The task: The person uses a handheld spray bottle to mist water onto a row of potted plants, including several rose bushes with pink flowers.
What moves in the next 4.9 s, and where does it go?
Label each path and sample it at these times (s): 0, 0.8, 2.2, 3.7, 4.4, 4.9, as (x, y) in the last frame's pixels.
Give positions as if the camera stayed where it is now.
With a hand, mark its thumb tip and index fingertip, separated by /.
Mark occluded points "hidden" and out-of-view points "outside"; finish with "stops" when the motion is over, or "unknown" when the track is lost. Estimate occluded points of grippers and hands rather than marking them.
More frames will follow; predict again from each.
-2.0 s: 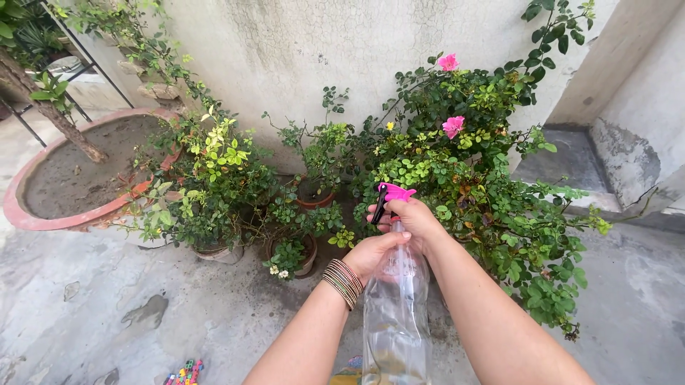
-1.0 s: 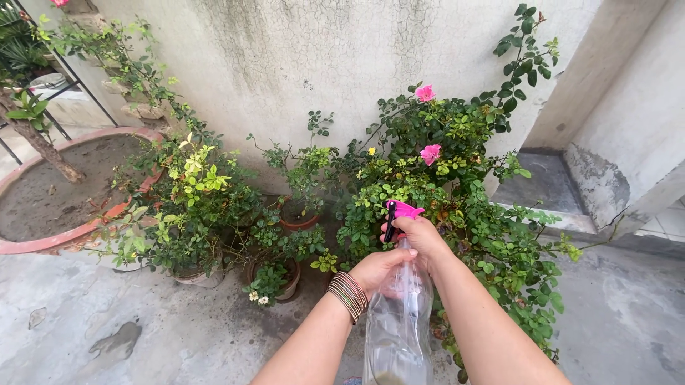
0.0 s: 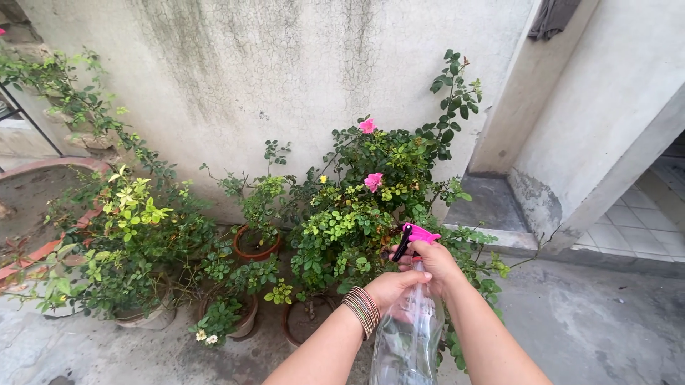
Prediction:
clear spray bottle with pink nozzle: (411, 319) (413, 349) outside outside (526, 340) (514, 316)
left hand: (427, 275)/(432, 284) (432, 306)/(436, 318) (500, 375)/(503, 384) (595, 368)/(592, 366) (553, 302)/(551, 314) (539, 279)/(538, 287)
right hand: (411, 243)/(400, 243) (417, 270)/(405, 271) (479, 315)/(466, 314) (555, 312)/(541, 311) (525, 263)/(513, 260) (515, 242)/(501, 242)

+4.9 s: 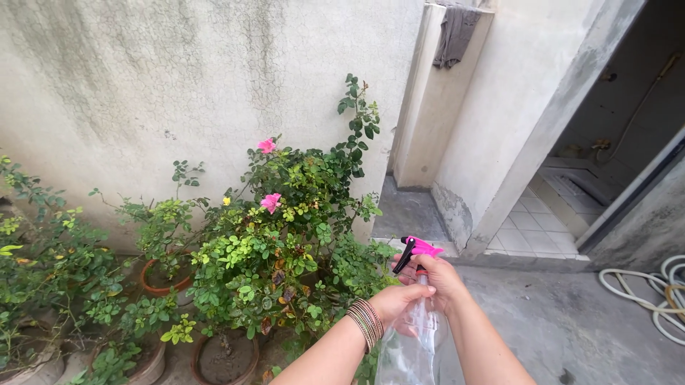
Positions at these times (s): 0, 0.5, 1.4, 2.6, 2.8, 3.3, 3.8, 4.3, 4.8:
clear spray bottle with pink nozzle: (413, 327) (397, 316) (456, 314) (486, 311) (485, 310) (474, 303) (464, 282) (450, 262) (442, 260)
left hand: (431, 290)/(434, 297) (412, 277)/(417, 283) (471, 278)/(470, 283) (500, 274)/(496, 283) (496, 272)/(493, 280) (485, 267)/(483, 276) (475, 248)/(473, 255) (460, 230)/(462, 239) (454, 228)/(454, 239)
right hand: (414, 256)/(403, 256) (396, 246)/(389, 247) (450, 247)/(439, 246) (474, 246)/(465, 249) (474, 244)/(464, 244) (459, 242)/(452, 243) (454, 226)/(444, 225) (442, 209)/(436, 210) (436, 208)/(430, 210)

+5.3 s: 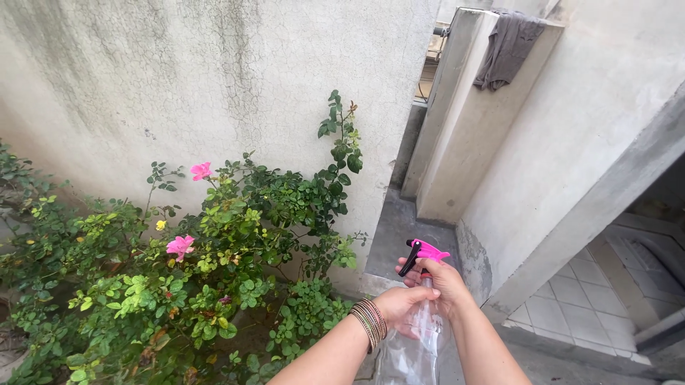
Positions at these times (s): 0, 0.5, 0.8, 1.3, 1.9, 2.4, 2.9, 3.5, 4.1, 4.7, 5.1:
clear spray bottle with pink nozzle: (416, 332) (423, 305) (434, 300) (447, 303) (419, 285) (381, 294) (366, 304) (351, 322) (384, 369) outside outside
left hand: (435, 293)/(438, 300) (436, 268)/(438, 277) (447, 263)/(448, 272) (463, 267)/(464, 278) (428, 249)/(430, 257) (389, 256)/(394, 263) (375, 265)/(379, 271) (362, 282)/(369, 289) (399, 329)/(404, 335) (431, 384)/(435, 382) outside
right hand: (421, 257)/(411, 257) (420, 241)/(413, 242) (430, 235)/(421, 237) (443, 243)/(436, 244) (405, 211)/(394, 214) (361, 223)/(357, 228) (347, 232)/(342, 236) (340, 246)/(332, 246) (375, 289)/(366, 288) (405, 333)/(391, 328) (391, 331)/(383, 332)

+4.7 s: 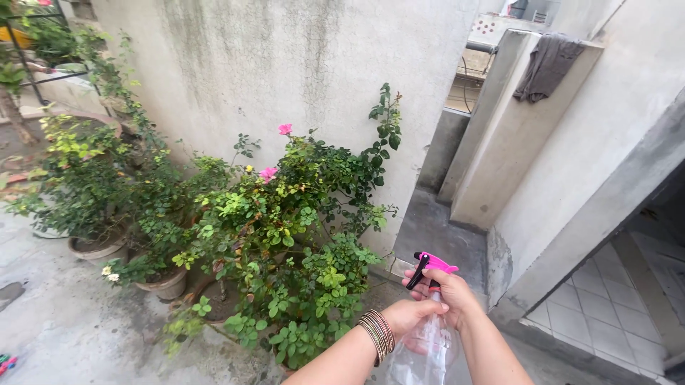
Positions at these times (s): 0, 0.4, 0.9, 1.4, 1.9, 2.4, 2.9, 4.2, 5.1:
clear spray bottle with pink nozzle: (426, 343) (417, 342) (381, 358) outside outside outside outside outside (257, 384)
left hand: (443, 306)/(447, 313) (435, 306)/(440, 312) (401, 325)/(406, 337) (385, 376)/outside outside outside outside (270, 363)/(294, 373) (273, 354)/(293, 369)
right hand: (427, 269)/(417, 267) (417, 262)/(410, 265) (394, 279)/(388, 280) (389, 327)/(384, 319) (395, 353)/(392, 343) outside outside (301, 313)/(299, 308) (305, 306)/(306, 304)

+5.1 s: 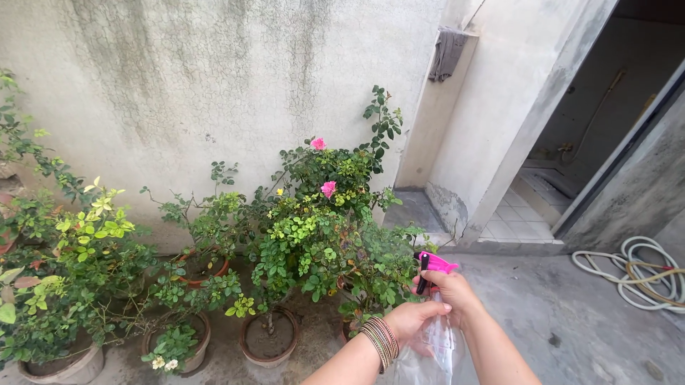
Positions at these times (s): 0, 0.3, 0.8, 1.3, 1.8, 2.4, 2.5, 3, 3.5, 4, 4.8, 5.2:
clear spray bottle with pink nozzle: (429, 342) (435, 354) outside outside outside outside outside outside outside outside outside outside
left hand: (446, 308)/(451, 315) (453, 318)/(459, 322) (487, 353)/(492, 366) outside outside outside outside outside outside outside outside outside
right hand: (425, 272)/(419, 272) (435, 285)/(424, 282) (469, 314)/(463, 313) (512, 345)/(504, 342) (554, 367)/(542, 363) (562, 373)/(551, 369) (562, 376)/(551, 372) (526, 360)/(512, 355) (520, 356)/(504, 351) (515, 355)/(505, 352) (517, 353)/(509, 354) (523, 352)/(511, 348)

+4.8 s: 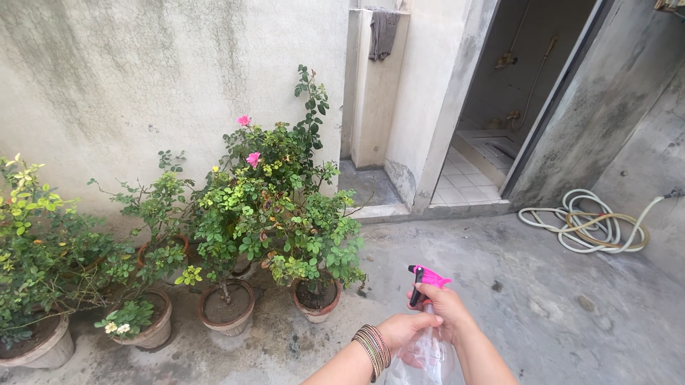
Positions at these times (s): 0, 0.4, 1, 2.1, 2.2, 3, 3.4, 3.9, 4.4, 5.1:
clear spray bottle with pink nozzle: (422, 353) (421, 347) (425, 352) (434, 363) (436, 363) (439, 367) (439, 365) (429, 349) (426, 348) (431, 355)
left hand: (437, 321)/(442, 327) (435, 316)/(442, 324) (440, 321)/(444, 331) (452, 333)/(456, 345) (453, 334)/(457, 344) (458, 338)/(461, 352) (457, 335)/(460, 347) (446, 318)/(452, 327) (440, 320)/(445, 332) (447, 326)/(453, 335)
right hand: (419, 284)/(415, 287) (420, 281)/(413, 281) (424, 286)/(417, 286) (436, 298)/(430, 302) (438, 298)/(432, 298) (444, 301)/(437, 300) (442, 299)/(436, 299) (430, 285)/(423, 286) (423, 287)/(418, 289) (431, 293)/(424, 297)

